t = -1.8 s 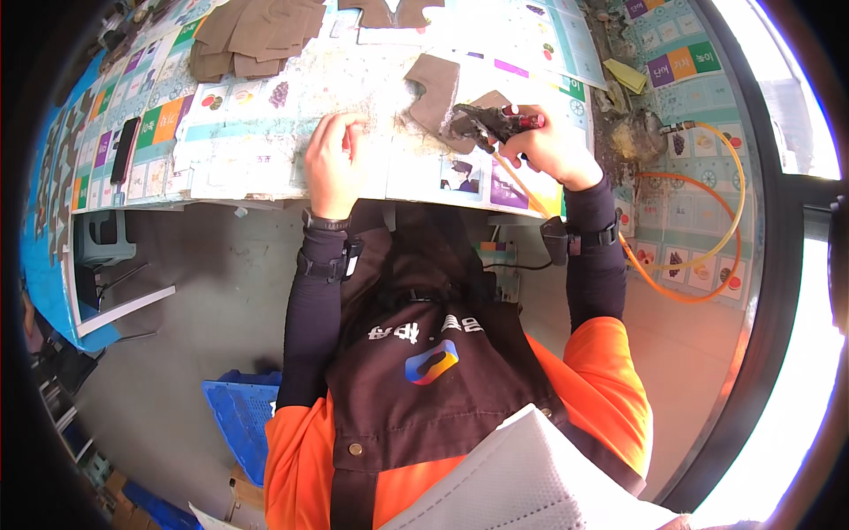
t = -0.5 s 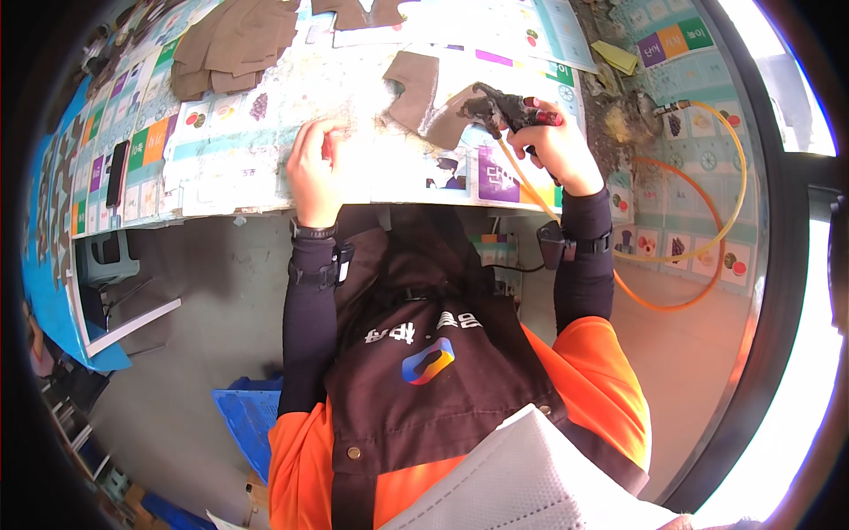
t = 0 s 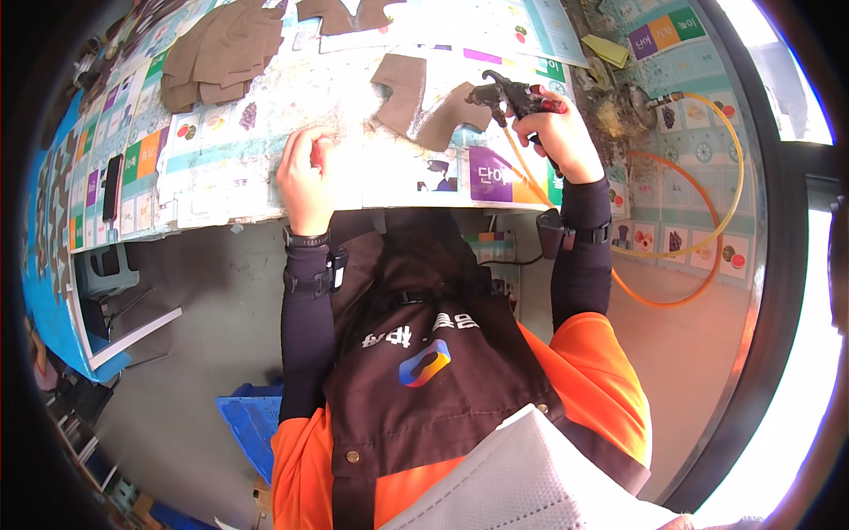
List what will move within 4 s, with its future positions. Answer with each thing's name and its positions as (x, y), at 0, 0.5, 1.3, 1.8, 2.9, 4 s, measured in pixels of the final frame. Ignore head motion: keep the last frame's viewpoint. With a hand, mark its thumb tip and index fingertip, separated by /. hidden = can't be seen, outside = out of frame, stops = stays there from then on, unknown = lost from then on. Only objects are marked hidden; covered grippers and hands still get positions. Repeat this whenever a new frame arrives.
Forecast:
black and red glue spray gun: (512, 97) (528, 91) (547, 136) (570, 168) (581, 182) (581, 182)
brown V-shaped fabric piece: (421, 110) (421, 110) (421, 110) (466, 54) (439, 8) (439, 8)
left hand: (323, 141)/(327, 132) (325, 139)/(326, 133) (340, 127)/(338, 116) (456, 37)/(444, 33) (266, 7)/outside (217, 106)/(194, 121)
right hand: (519, 131)/(517, 124) (531, 117)/(529, 105) (555, 167)/(552, 135) (578, 193)/(592, 159) (531, 175)/(532, 162) (514, 179)/(516, 163)

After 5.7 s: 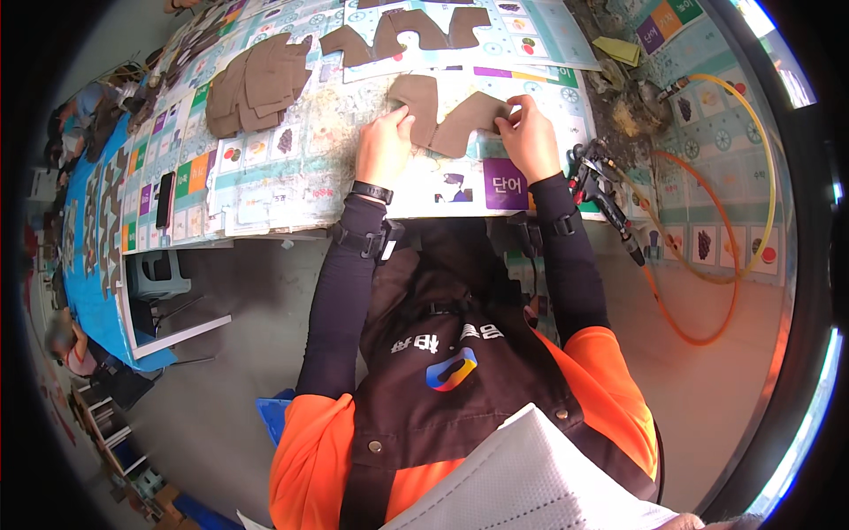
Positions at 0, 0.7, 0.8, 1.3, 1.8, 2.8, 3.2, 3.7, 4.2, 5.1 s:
black and red glue spray gun: (596, 183) (589, 169) (589, 152) (474, 65) (466, 65) (465, 78) (466, 91) (470, 111) (482, 118) (484, 130)
left hand: (410, 116)/(404, 106) (340, 160)/(344, 148) stops
right hand: (501, 119)/(510, 102) (599, 195)/(597, 163) (602, 173)/(601, 147) (491, 88)/(488, 87) (483, 84)/(483, 88) (493, 103)/(488, 101) (494, 115)/(495, 114) (489, 134)/(484, 131) (499, 150)/(488, 134) (501, 162)/(491, 154)

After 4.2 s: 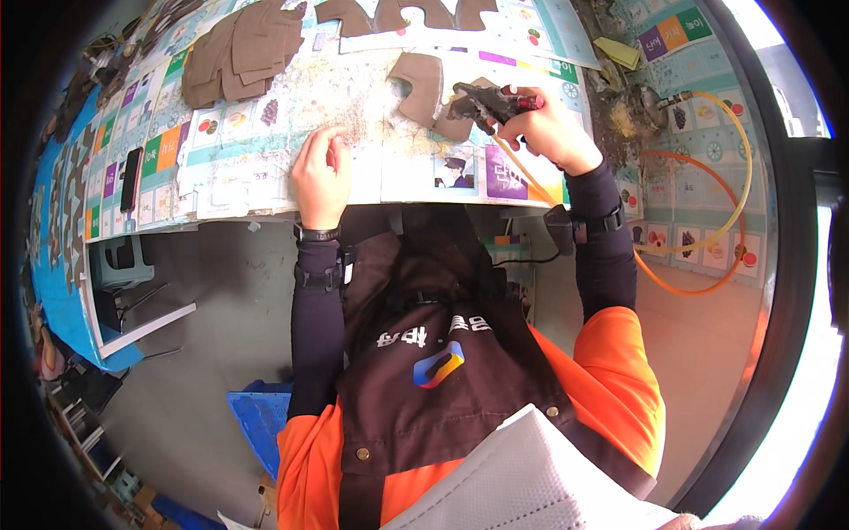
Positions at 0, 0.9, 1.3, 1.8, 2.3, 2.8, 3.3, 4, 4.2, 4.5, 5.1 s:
black and red glue spray gun: (494, 105) (493, 117) (507, 105) (520, 92) (535, 85) (512, 97) (519, 139) (592, 165) stops
brown V-shaped fabric piece: (438, 103) (438, 103) (438, 103) (438, 103) (438, 103) (438, 103) (438, 103) (499, 75) outside outside (533, 22)
left hand: (336, 139)/(341, 129) (336, 139)/(341, 130) (335, 139)/(340, 130) (335, 138)/(339, 128) (334, 142)/(338, 131) (334, 139)/(338, 128) (331, 136)/(335, 125) (494, 46)/(486, 48) outside outside (508, 15)/(496, 18)
right hand: (508, 138)/(496, 121) (507, 150)/(499, 142) (519, 137)/(511, 113) (532, 119)/(526, 113) (542, 109)/(537, 101) (527, 126)/(523, 129) (536, 172)/(524, 148) (581, 177)/(596, 150) (553, 173)/(561, 153) (550, 171)/(555, 157) (547, 170)/(550, 158)

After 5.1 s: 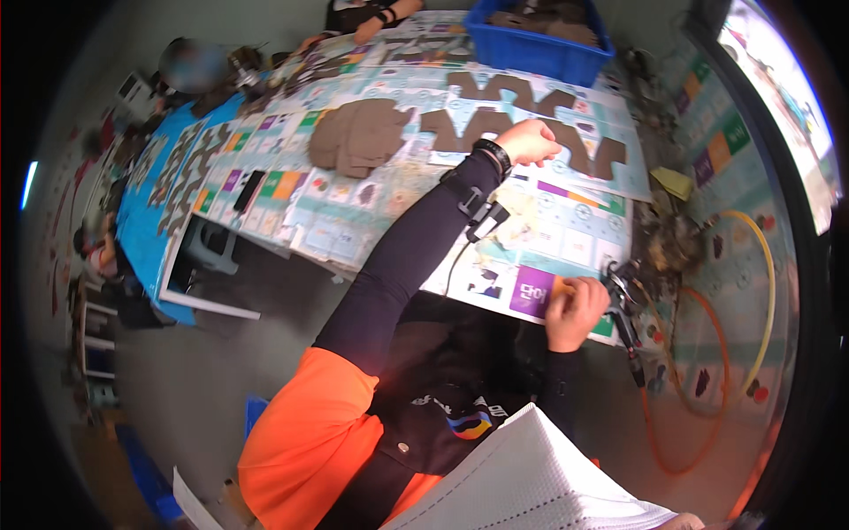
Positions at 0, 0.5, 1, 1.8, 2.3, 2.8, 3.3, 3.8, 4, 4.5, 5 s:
black and red glue spray gun: (621, 305) (621, 305) (621, 305) (621, 305) (621, 305) (618, 290) (598, 232) (535, 182) (532, 180) (534, 182) (528, 192)
brown V-shaped fabric piece: hidden hidden (376, 119) (491, 203) (498, 222) stops
left hand: (560, 148)/(552, 150) (367, 137)/(386, 101) (361, 136)/(367, 108) (468, 197)/(459, 192) (476, 214)/(470, 212) (416, 223)/(420, 212) (414, 227)/(419, 221) stops
right hand: (569, 295)/(571, 283) (567, 291)/(568, 283) (567, 291)/(568, 284) (525, 247)/(524, 240) (535, 228)/(543, 230) (616, 316)/(633, 285) (601, 257)/(596, 237) (541, 201)/(542, 206) (537, 198)/(543, 206) (535, 199)/(541, 207) (536, 210)/(538, 219)

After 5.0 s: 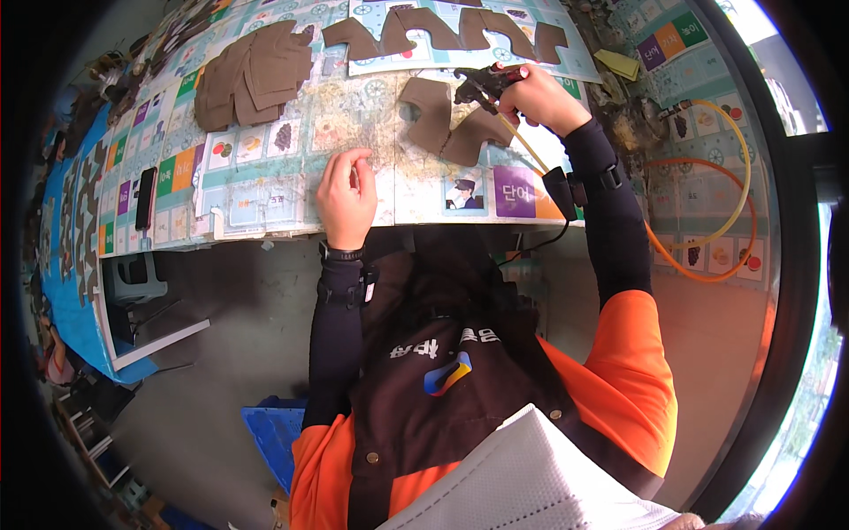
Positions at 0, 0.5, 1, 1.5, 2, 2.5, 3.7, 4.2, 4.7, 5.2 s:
black and red glue spray gun: (487, 85) (486, 100) (486, 122) (496, 130) (497, 142) (511, 127) (540, 112) (513, 160) (592, 165) (599, 190)
brown V-shaped fabric piece: (448, 126) (448, 126) (448, 126) (448, 126) (448, 126) (448, 126) (448, 126) (448, 126) (448, 126) (584, 45)
left hand: (360, 158)/(366, 151) (360, 160)/(366, 153) (360, 160)/(366, 153) (361, 160)/(365, 153) (361, 161)/(366, 153) (360, 160)/(365, 153) (360, 160)/(364, 152) (358, 159)/(362, 154) (408, 133)/(400, 126) (544, 23)/(536, 24)
right hand: (506, 104)/(508, 113) (512, 125)/(518, 129) (506, 153)/(505, 151) (517, 164)/(509, 163) (513, 180)/(505, 173) (529, 167)/(528, 168) (547, 135)/(541, 125) (527, 191)/(514, 167) (593, 189)/(605, 164) (566, 197)/(576, 175)

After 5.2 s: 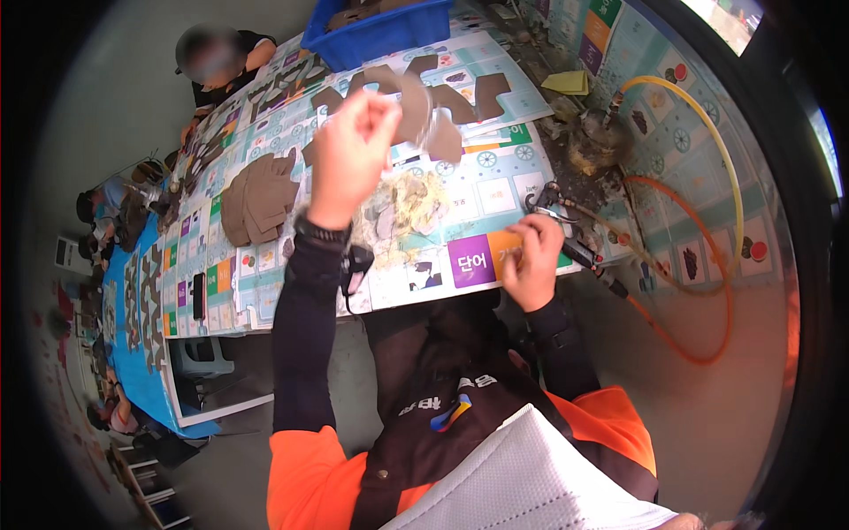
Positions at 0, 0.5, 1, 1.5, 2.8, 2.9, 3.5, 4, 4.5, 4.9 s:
brown V-shaped fabric piece: (395, 125) (395, 125) (395, 125) (395, 125) (396, 124) (394, 125) (393, 113) (328, 134) (167, 275) (169, 329)
brown V-shaped fabric piece: (475, 101) (475, 101) (475, 101) (475, 101) (473, 103) (472, 104) (472, 96) (438, 84) (190, 183) (162, 285)
brown V-shaped fabric piece: (424, 119) outside (472, 55) (464, 58) (442, 68) (442, 67) (442, 69) (351, 60) (97, 291) (127, 320)
printed poster board: (427, 99) (427, 99) (427, 99) (427, 99) (413, 103) (411, 102) (413, 92) (356, 89) (186, 213) (166, 315)
left hand: (398, 114)/(396, 116) outside (436, 62)/(439, 69) (316, 137)/(312, 150) (329, 169)/(333, 169) (330, 169)/(334, 169) (321, 156)/(316, 148) (268, 211)/(271, 191) (202, 344)/(193, 329) (212, 380)/(208, 376)
right hand: (518, 253)/(517, 229) (513, 252)/(512, 241) stops

